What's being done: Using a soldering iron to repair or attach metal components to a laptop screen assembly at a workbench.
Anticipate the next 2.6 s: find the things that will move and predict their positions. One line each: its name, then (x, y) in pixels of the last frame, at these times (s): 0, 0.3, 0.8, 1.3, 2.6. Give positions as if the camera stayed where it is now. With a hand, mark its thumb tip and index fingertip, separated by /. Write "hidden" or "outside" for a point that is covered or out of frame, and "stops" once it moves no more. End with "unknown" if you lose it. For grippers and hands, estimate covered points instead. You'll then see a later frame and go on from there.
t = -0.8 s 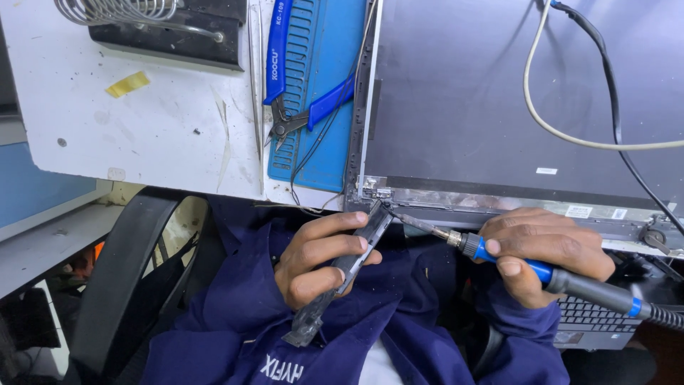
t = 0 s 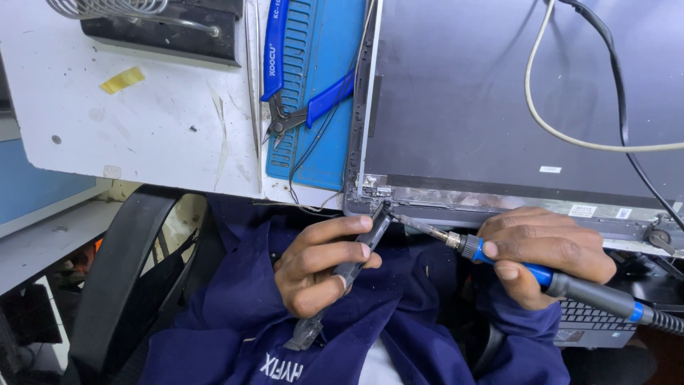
left hand: (381, 257)/(340, 284) (381, 257)/(341, 286) (374, 261)/(339, 284) (365, 267)/(342, 285) (368, 252)/(330, 274)
right hand: (503, 263)/(494, 247) (502, 265)/(494, 247) (504, 266)/(494, 248) (519, 263)/(505, 241) (505, 258)/(499, 245)

